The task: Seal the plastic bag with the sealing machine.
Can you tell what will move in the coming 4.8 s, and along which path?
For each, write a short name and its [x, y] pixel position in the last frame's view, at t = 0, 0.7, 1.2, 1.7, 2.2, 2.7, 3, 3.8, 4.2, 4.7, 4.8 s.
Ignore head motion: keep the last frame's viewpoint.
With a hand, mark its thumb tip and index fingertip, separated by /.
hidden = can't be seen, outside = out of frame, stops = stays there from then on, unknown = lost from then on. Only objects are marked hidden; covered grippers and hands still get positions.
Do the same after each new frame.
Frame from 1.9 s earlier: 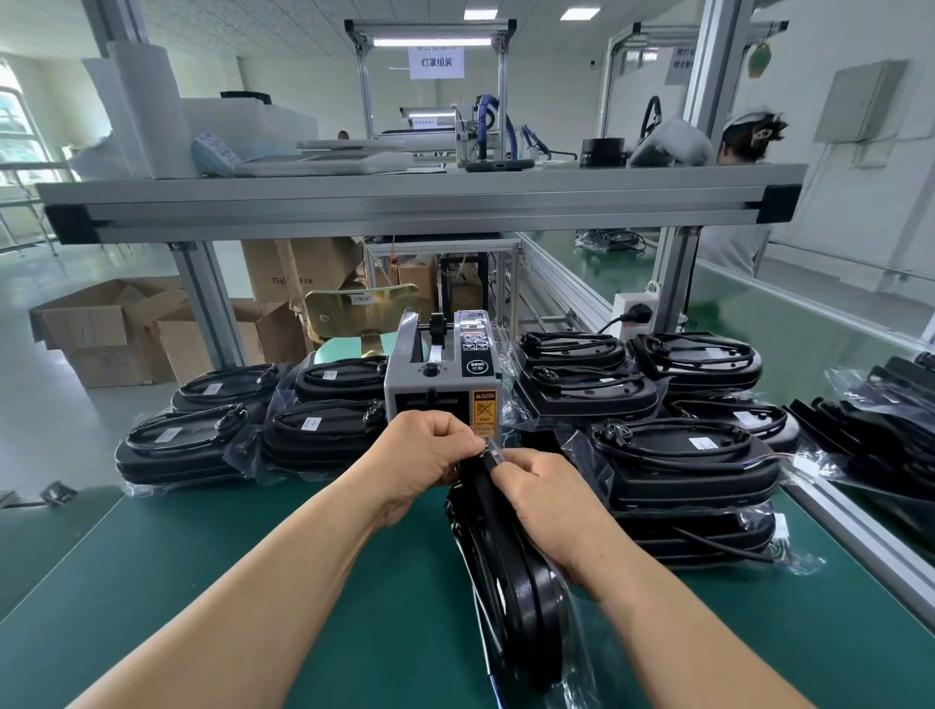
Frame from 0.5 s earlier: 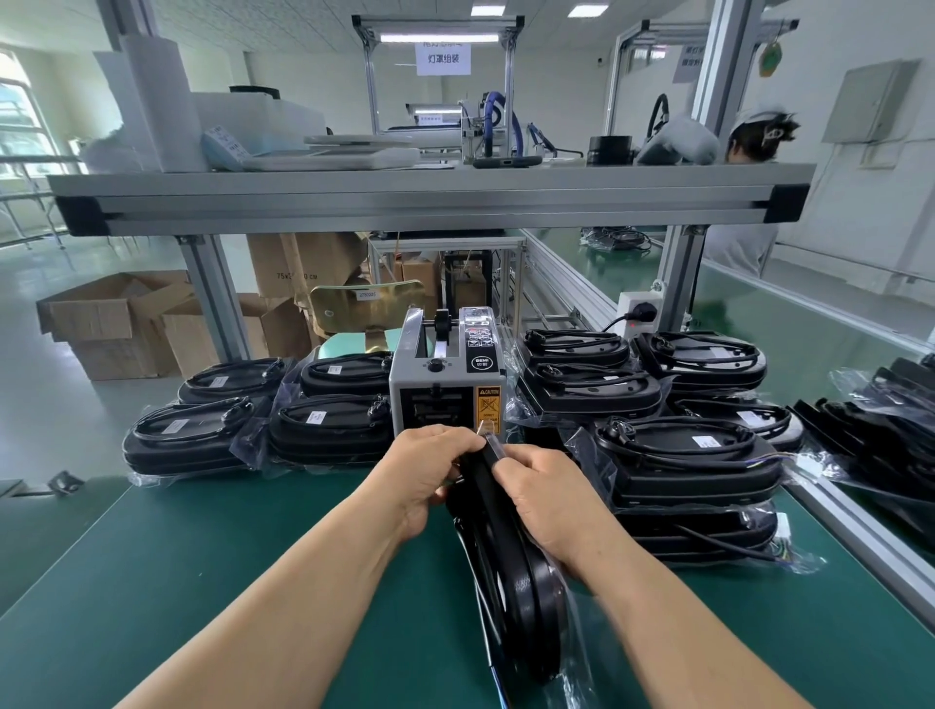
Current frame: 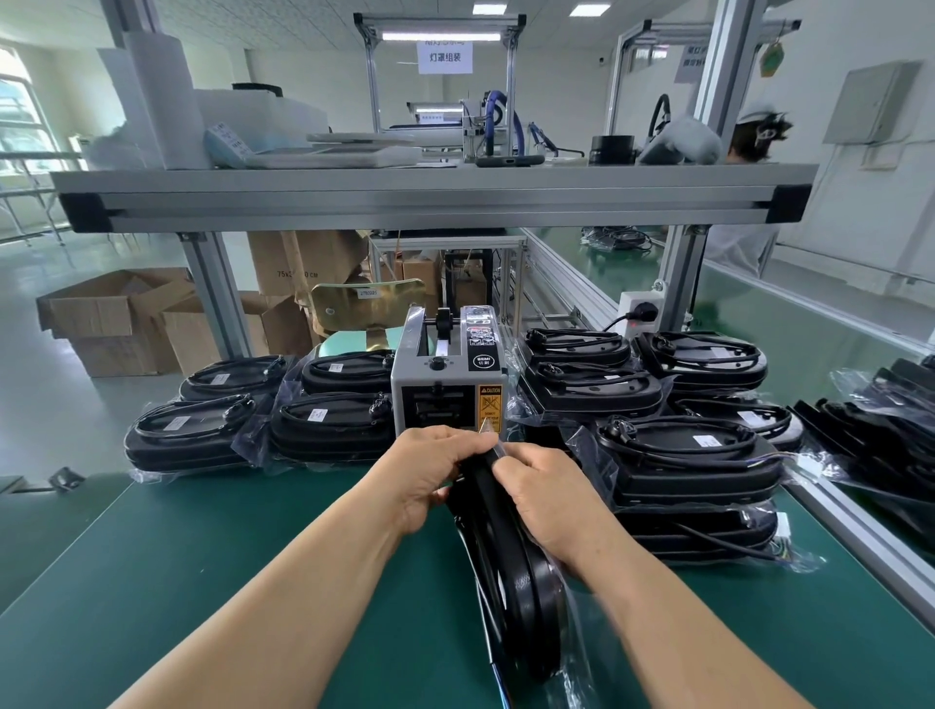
black lamp unit in clear plastic: [511, 564] [517, 575] [512, 573] [558, 600] [568, 586] [559, 568] [542, 542] [534, 573] [528, 573] stops
left hand: [499, 436]/[493, 444] [484, 432]/[480, 461] [545, 553]/[474, 428] [621, 640]/[537, 435] [618, 642]/[530, 429] [420, 430]/[434, 440] [441, 410]/[443, 416] [541, 478]/[506, 481] [531, 489]/[523, 504] [520, 489]/[507, 511] [520, 490]/[512, 513]
right hand: [494, 458]/[473, 473] [458, 475]/[493, 496] [506, 602]/[502, 480] [613, 507]/[621, 538] [665, 479]/[661, 517] [570, 532]/[589, 497] [540, 514]/[549, 471] [527, 528]/[542, 474] [519, 539]/[532, 482] stops

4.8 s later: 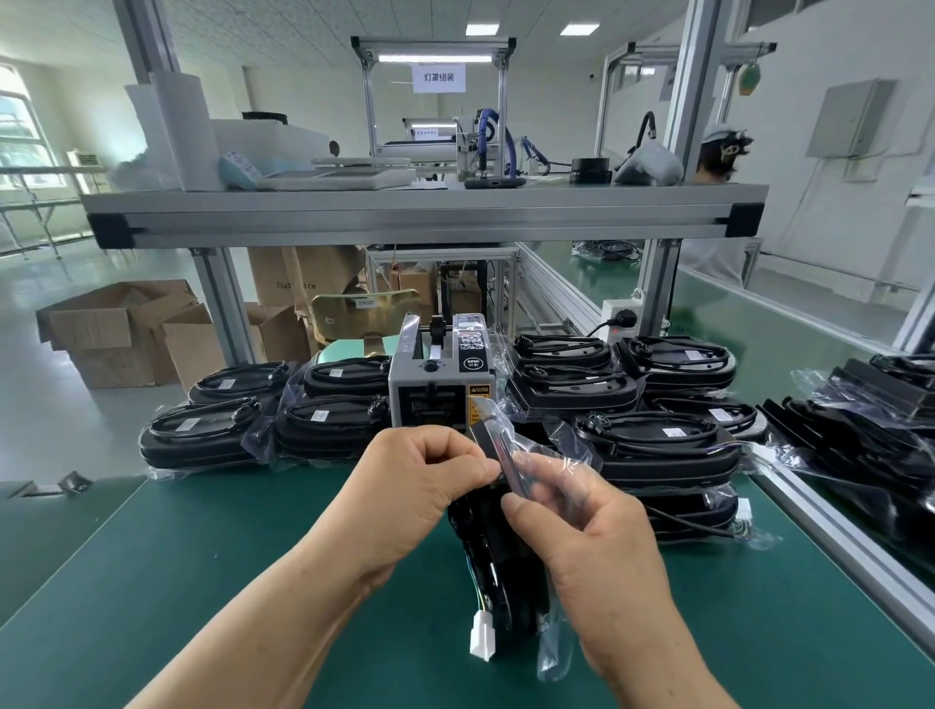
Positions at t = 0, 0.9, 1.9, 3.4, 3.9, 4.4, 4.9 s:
black lamp unit in clear plastic: [505, 538] [503, 537] [506, 540] [507, 542] [510, 541] [509, 545] [509, 517]
left hand: [499, 466]/[491, 484] [497, 463]/[487, 478] [501, 470]/[487, 480] [485, 450]/[465, 448] [525, 483]/[516, 470] [530, 482]/[526, 486] [504, 499]/[522, 450]
right hand: [499, 509]/[506, 460] [494, 507]/[506, 459] [493, 505]/[505, 461] [496, 514]/[502, 468] [513, 529]/[518, 481] [517, 531]/[523, 477] [514, 545]/[520, 480]

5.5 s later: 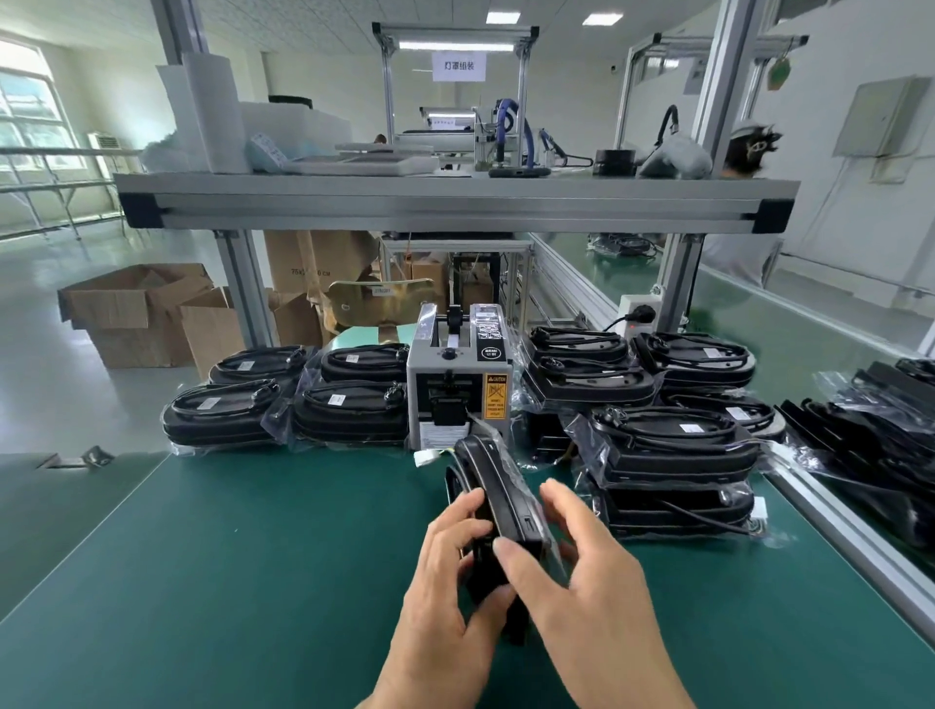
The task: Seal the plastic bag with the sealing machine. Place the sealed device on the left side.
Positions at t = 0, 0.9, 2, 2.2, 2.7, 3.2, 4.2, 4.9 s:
left hand: [507, 585]/[495, 527] [443, 400]/[449, 404] [514, 511]/[502, 515] [519, 517]/[510, 522] [516, 513]/[507, 518] [517, 514]/[498, 514] [519, 491]/[496, 501] [514, 527]/[496, 504]
right hand: [498, 540]/[534, 471] [529, 522]/[530, 483] [528, 550]/[519, 487] [529, 555]/[515, 489] [521, 549]/[525, 484] [523, 548]/[527, 484] [523, 554]/[522, 483] [504, 444]/[524, 439]

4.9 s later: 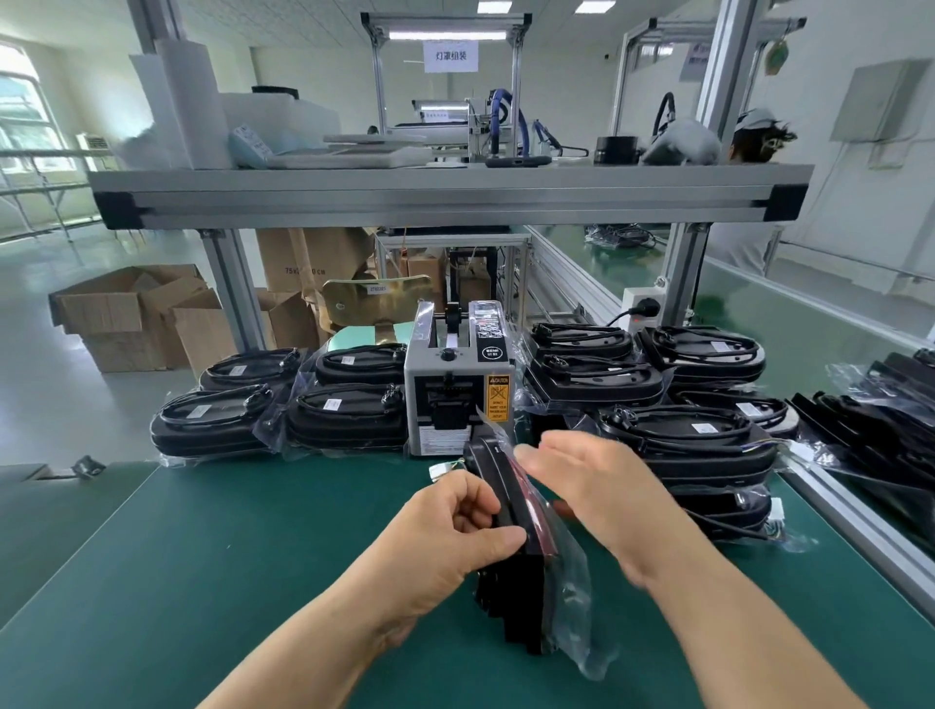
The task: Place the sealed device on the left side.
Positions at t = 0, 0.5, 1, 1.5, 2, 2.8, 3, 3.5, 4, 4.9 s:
black lamp unit in clear plastic: [519, 548] [515, 529] [520, 531] [525, 540] [517, 537] [516, 540] [515, 541] [517, 543] [518, 551] [325, 482]
left hand: [524, 543]/[502, 516] [444, 396]/[455, 405] [447, 399]/[447, 399] [517, 448]/[500, 458] [510, 438]/[499, 450] [510, 438]/[494, 452] [509, 441]/[491, 452] [513, 432]/[490, 442] [495, 447]/[494, 439] [250, 456]/[276, 464]
right hand: [510, 453]/[530, 444] [518, 446]/[520, 479] [531, 428]/[535, 469] [520, 445]/[539, 479] [531, 444]/[540, 480] [524, 450]/[517, 466] [521, 450]/[517, 466] [532, 464]/[518, 468] [448, 497]/[502, 419] [459, 420]/[427, 428]

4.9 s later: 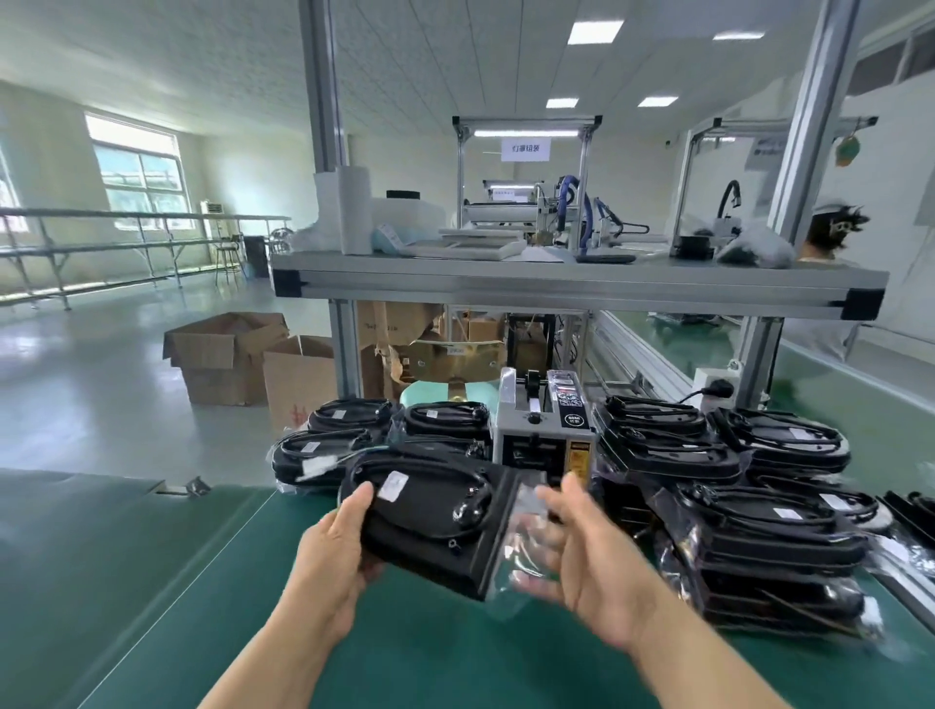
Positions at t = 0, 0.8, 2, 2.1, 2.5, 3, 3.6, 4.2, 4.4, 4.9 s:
black lamp unit in clear plastic: [770, 529] [770, 529] [770, 529] [770, 529] [762, 529] [780, 520] [627, 625] [627, 617] [622, 612] [619, 616]
left hand: [376, 488]/[392, 498] [381, 507]/[368, 545] [716, 477]/[658, 455] [718, 470]/[644, 462] [718, 487]/[704, 519] [713, 546]/[722, 536] [610, 701]/[597, 668] [603, 667]/[605, 663] [604, 653]/[613, 669] [566, 635]/[562, 624]
right hand: [559, 477]/[522, 482] [479, 526]/[485, 507] [890, 508]/outside [930, 516]/outside [822, 496]/[815, 550] [813, 497]/[851, 489] [615, 601]/[699, 496] [625, 639]/[653, 505] [600, 638]/[646, 503] [607, 635]/[691, 490]

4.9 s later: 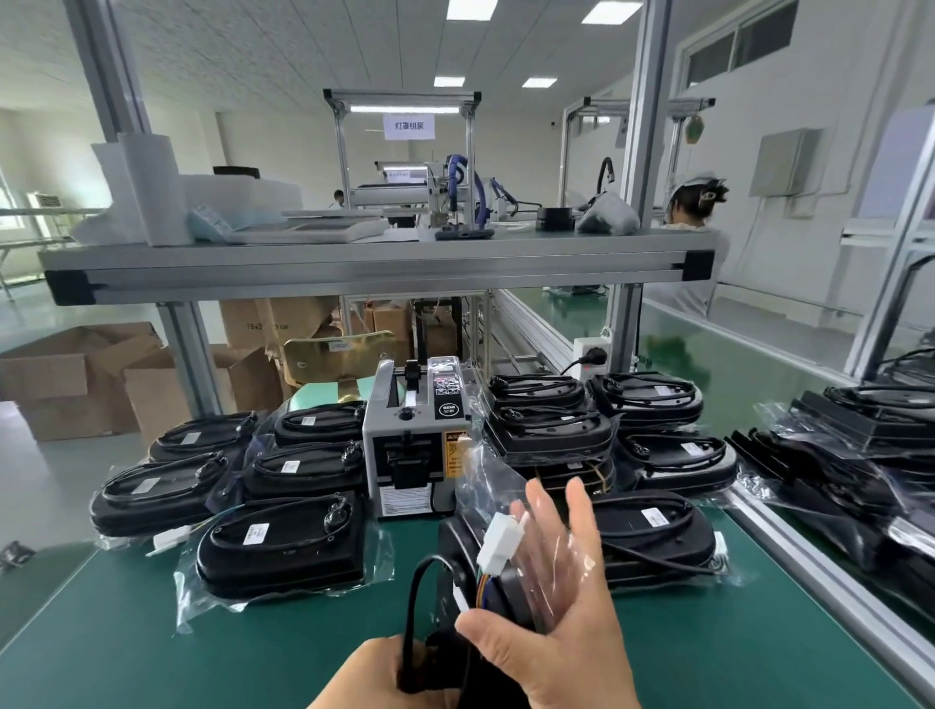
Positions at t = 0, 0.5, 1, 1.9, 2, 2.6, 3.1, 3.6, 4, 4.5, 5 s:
black lamp unit in clear plastic: [489, 621] [499, 615] [507, 604] [484, 628] [479, 631] [459, 631] [459, 635] [463, 632] [463, 632] [460, 628] [459, 575]
left hand: [446, 648]/[446, 633] [435, 658]/[434, 651] [409, 454]/[411, 463] [485, 527]/[470, 537] [480, 532]/[466, 539] [452, 555]/[439, 559] [454, 561]/[437, 572] [451, 567]/[434, 572] [430, 544]/[436, 546] [459, 557]/[437, 522] [484, 570]/[473, 498]
right hand: [450, 669]/[543, 478] [453, 649]/[489, 527] [448, 651]/[514, 551] [438, 686]/[481, 531] [431, 696]/[472, 538] outside/[454, 539] [435, 683]/[458, 544] [436, 696]/[455, 549] [438, 698]/[450, 552] [433, 699]/[453, 542] outside/[478, 510]

